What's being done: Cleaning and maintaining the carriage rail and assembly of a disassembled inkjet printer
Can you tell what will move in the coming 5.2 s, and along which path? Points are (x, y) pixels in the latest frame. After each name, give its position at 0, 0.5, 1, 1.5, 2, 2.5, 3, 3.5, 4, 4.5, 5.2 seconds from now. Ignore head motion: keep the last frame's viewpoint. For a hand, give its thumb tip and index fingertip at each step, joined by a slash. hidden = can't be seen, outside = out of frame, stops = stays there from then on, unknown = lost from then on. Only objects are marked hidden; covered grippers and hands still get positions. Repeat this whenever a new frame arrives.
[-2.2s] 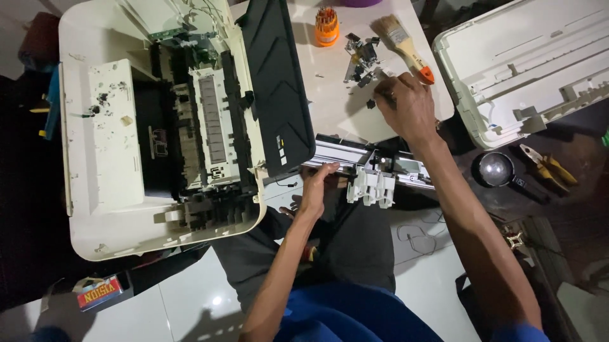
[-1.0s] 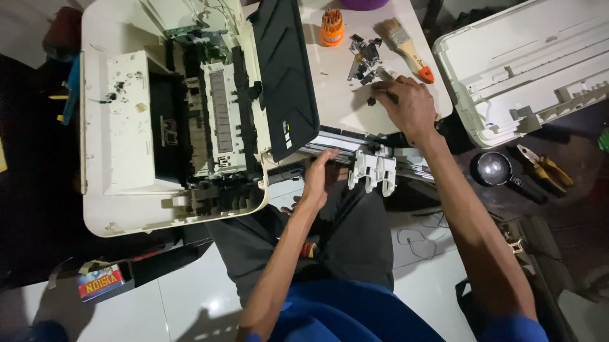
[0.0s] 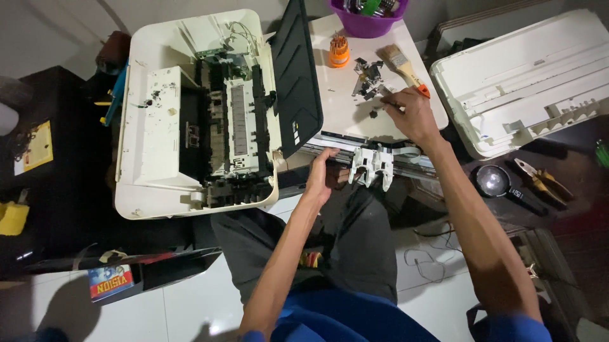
printer carriage rail assembly: (367, 155) (370, 160) (374, 166) (373, 165) (369, 162) (368, 163) (363, 162) (364, 170) (394, 188) (394, 201) (397, 208)
left hand: (339, 151)/(336, 153) (339, 153)/(332, 156) (335, 160)/(329, 165) (337, 160)/(331, 165) (337, 157)/(339, 163) (334, 160)/(339, 160) (338, 160)/(337, 159) (334, 170)/(334, 174) (355, 184)/(351, 190) (362, 196)/(361, 190) (370, 201)/(372, 200)
right hand: (385, 107)/(385, 102) (389, 103)/(390, 99) (396, 102)/(395, 91) (381, 105)/(380, 100) (387, 97)/(391, 95) (432, 100)/(425, 98) (479, 164)/(481, 157) (481, 200)/(482, 194) (501, 232)/(505, 224) (491, 244)/(493, 239) (482, 251)/(484, 248)

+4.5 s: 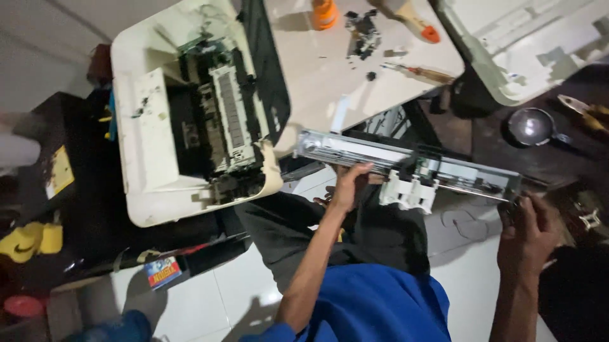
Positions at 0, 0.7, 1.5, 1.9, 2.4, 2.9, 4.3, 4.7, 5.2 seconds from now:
printer carriage rail assembly: (405, 167) (410, 174) (409, 174) (394, 172) (390, 150) stops
left hand: (369, 166)/(367, 160) (377, 171)/(379, 169) (376, 174)/(379, 169) (367, 168)/(365, 162) (353, 151)/(344, 141) (347, 153)/(347, 150) (352, 147)/(355, 149) stops
right hand: (524, 201)/(527, 195) (516, 209)/(519, 205) (513, 211)/(516, 206) (543, 167)/(546, 157) (413, 59)/(413, 54) (386, 47)/(382, 40) (377, 48)/(373, 46) (372, 51)/(375, 43) (373, 37)/(374, 30)

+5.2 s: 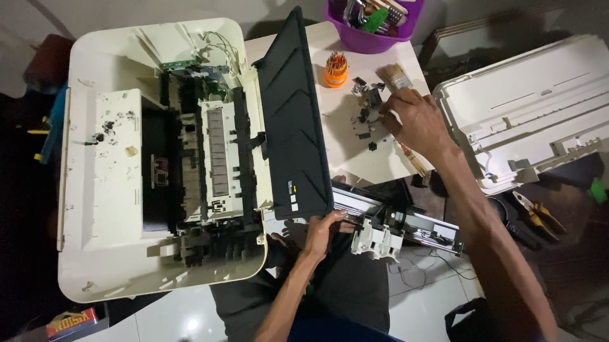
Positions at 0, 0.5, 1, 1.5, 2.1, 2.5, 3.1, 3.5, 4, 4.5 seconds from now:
printer carriage rail assembly: (378, 219) (377, 218) (377, 216) (378, 219) (385, 225) (390, 230) (382, 205) (412, 224) (415, 227) (414, 229)
left hand: (341, 211)/(341, 209) (340, 211)/(340, 206) (339, 211)/(339, 209) (341, 211)/(342, 212) (361, 220)/(364, 219) (365, 219)/(359, 218) (344, 197)/(343, 196) (354, 200)/(351, 203) (354, 206)/(355, 207) (349, 204)/(350, 204)
right hand: (384, 117)/(385, 110) (377, 123)/(371, 116) (373, 120)/(365, 110) (366, 127)/(366, 119) (364, 118)/(372, 118) (394, 120)/(394, 112) (568, 275)/(573, 268) (519, 293)/(523, 285) (517, 299)/(519, 290) (523, 307)/(522, 297)

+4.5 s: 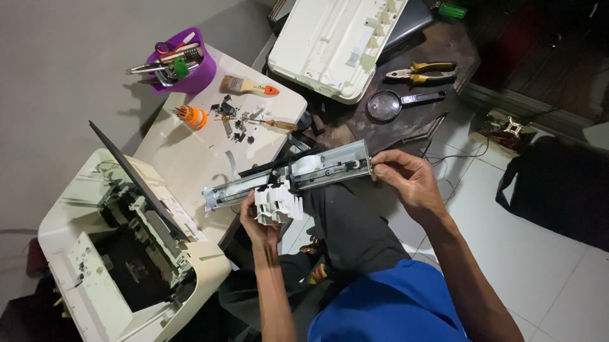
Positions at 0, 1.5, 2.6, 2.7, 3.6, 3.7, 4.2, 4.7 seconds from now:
printer carriage rail assembly: (288, 177) (285, 178) (286, 184) (287, 181) (276, 183) stops
left hand: (255, 194)/(259, 193) (253, 194)/(258, 193) (248, 189)/(254, 188) (248, 191)/(250, 187) stops
right hand: (378, 168)/(373, 161) (372, 166)/(368, 160) (371, 180)/(367, 172) (369, 180)/(365, 171) (357, 191)/(353, 181) stops

